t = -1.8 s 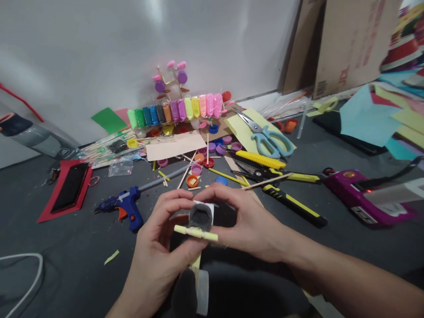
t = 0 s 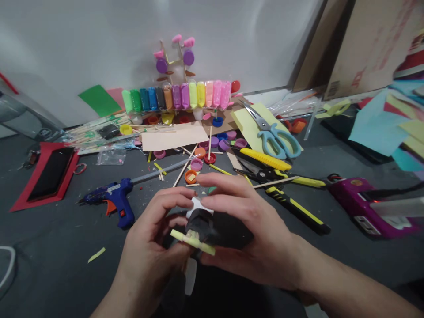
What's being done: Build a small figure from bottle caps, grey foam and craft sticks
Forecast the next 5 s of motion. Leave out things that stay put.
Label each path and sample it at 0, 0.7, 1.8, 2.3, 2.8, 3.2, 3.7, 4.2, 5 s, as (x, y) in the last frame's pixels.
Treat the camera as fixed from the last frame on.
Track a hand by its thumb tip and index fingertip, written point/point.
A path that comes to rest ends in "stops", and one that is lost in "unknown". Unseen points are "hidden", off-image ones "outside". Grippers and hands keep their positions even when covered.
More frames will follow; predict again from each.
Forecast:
small bike model of white bottle caps, grey foam and yellow sticks: (194, 240) (194, 242) (193, 242) (192, 240) (198, 240) (198, 239) (195, 228) stops
left hand: (193, 231)/(196, 208) (201, 229)/(192, 225) (195, 229)/(192, 225) (191, 228)/(192, 224) (191, 225)/(195, 223) (191, 228)/(193, 221) (188, 216)/(188, 212) (185, 211)/(183, 207) (190, 208)/(180, 216)
right hand: (202, 257)/(201, 210) (211, 242)/(196, 235) (211, 238)/(197, 233) (220, 240)/(210, 218) (209, 209)/(207, 211) (216, 212)/(207, 211) (210, 206)/(202, 197) (207, 197)/(200, 200) (201, 201)/(194, 207)

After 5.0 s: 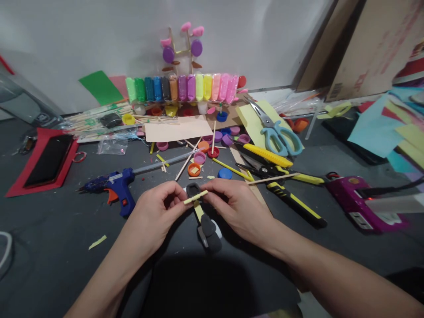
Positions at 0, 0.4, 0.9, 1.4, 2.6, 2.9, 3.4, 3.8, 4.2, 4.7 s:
small bike model of white bottle caps, grey foam and yellow sticks: (201, 216) (200, 216) (200, 217) (199, 216) (199, 221) (202, 229) (217, 231) outside hidden outside
left hand: (195, 198)/(185, 206) (192, 204)/(193, 176) (199, 203)/(196, 185) (192, 202)/(191, 186) (188, 209)/(198, 186) (189, 220)/(204, 199) (199, 214)/(198, 202) outside outside outside
right hand: (205, 192)/(198, 198) (206, 192)/(200, 196) (204, 195)/(196, 198) (203, 198)/(202, 203) (216, 200)/(212, 200) (238, 220)/(230, 215) (251, 260)/(251, 230) unknown

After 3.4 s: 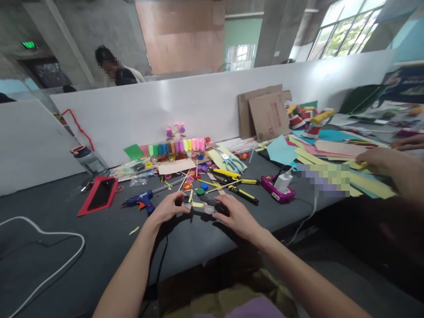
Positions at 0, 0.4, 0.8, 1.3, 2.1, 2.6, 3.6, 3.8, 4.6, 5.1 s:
small bike model of white bottle caps, grey foam and yellow sticks: (199, 208) (193, 209) (199, 217) (199, 214) (199, 181) (196, 170) (194, 175) stops
left hand: (190, 201)/(190, 199) (194, 224)/(182, 218) (197, 227)/(188, 220) (199, 224)/(191, 216) (199, 191)/(188, 186) (183, 180)/(177, 174) (183, 183)/(181, 177) (177, 180)/(177, 176) (183, 184)/(183, 174) (186, 184)/(182, 180)
right hand: (214, 213)/(213, 201) (213, 244)/(208, 224) (197, 245)/(194, 220) (198, 232)/(192, 211) (202, 184)/(198, 179) (192, 173)/(191, 174) (190, 177)/(191, 179) stops

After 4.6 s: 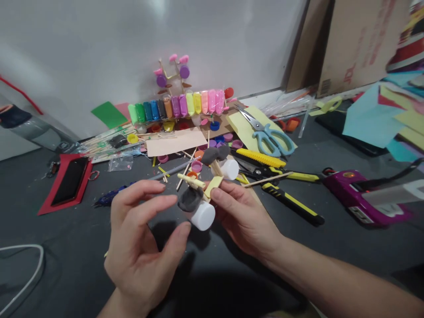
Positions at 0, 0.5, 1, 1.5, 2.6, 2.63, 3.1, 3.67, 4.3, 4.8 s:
small bike model of white bottle caps, grey foam and yellow sticks: (207, 187) (202, 192) (197, 194) (196, 194) (202, 191) (203, 190) (212, 191) (200, 195) (189, 207) (199, 205)
left hand: (180, 213)/(177, 197) (186, 211)/(177, 206) (177, 209)/(172, 213) (173, 211)/(172, 215) (178, 211)/(161, 202) (179, 215)/(157, 197) (221, 233)/(199, 187) (177, 191)/(197, 187) (187, 221)/(191, 215) (198, 228)/(194, 211)
right hand: (207, 190)/(198, 188) (200, 196)/(193, 193) (194, 201)/(188, 197) (192, 203)/(187, 199) (201, 198)/(192, 196) (202, 197)/(193, 195) (213, 192)/(201, 185) (200, 192)/(202, 205) (191, 204)/(201, 217) (213, 207)/(207, 212)

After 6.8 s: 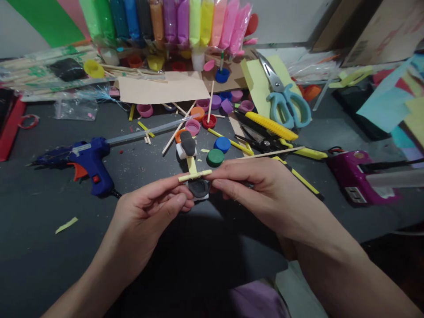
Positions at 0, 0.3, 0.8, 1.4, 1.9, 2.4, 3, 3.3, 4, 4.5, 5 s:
left hand: (188, 192)/(191, 178) (187, 190)/(190, 177) (185, 188)/(191, 176) (184, 189)/(189, 178) (189, 197)/(191, 175) (194, 191)/(198, 178) (189, 195)/(187, 181) (189, 195)/(192, 185) (190, 193)/(194, 195) (187, 192)/(194, 196) (191, 195)/(195, 184)
right hand: (213, 180)/(207, 195) (217, 172)/(210, 182) (212, 177)/(203, 189) (211, 174)/(199, 173) (207, 181)/(202, 167) (205, 200)/(190, 168) (212, 198)/(207, 179) (223, 208)/(202, 187) (225, 181)/(212, 169) (212, 175)/(205, 181) (214, 173)/(201, 171)

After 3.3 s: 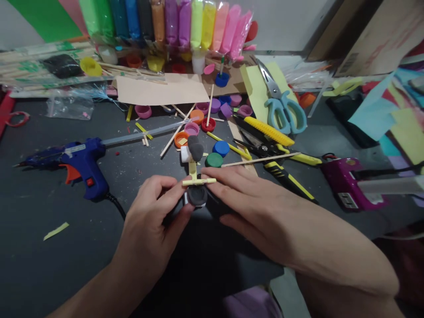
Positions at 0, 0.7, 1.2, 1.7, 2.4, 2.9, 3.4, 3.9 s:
left hand: (187, 200)/(191, 190) (189, 198)/(192, 199) (186, 197)/(192, 201) (190, 200)/(193, 188) (195, 195)/(199, 184) stops
right hand: (223, 213)/(202, 193) (225, 187)/(212, 174) (212, 181)/(205, 186) (214, 178)/(201, 176) (212, 180)/(207, 176) (205, 180)/(201, 175) (207, 178)/(205, 179) (221, 162)/(214, 166)

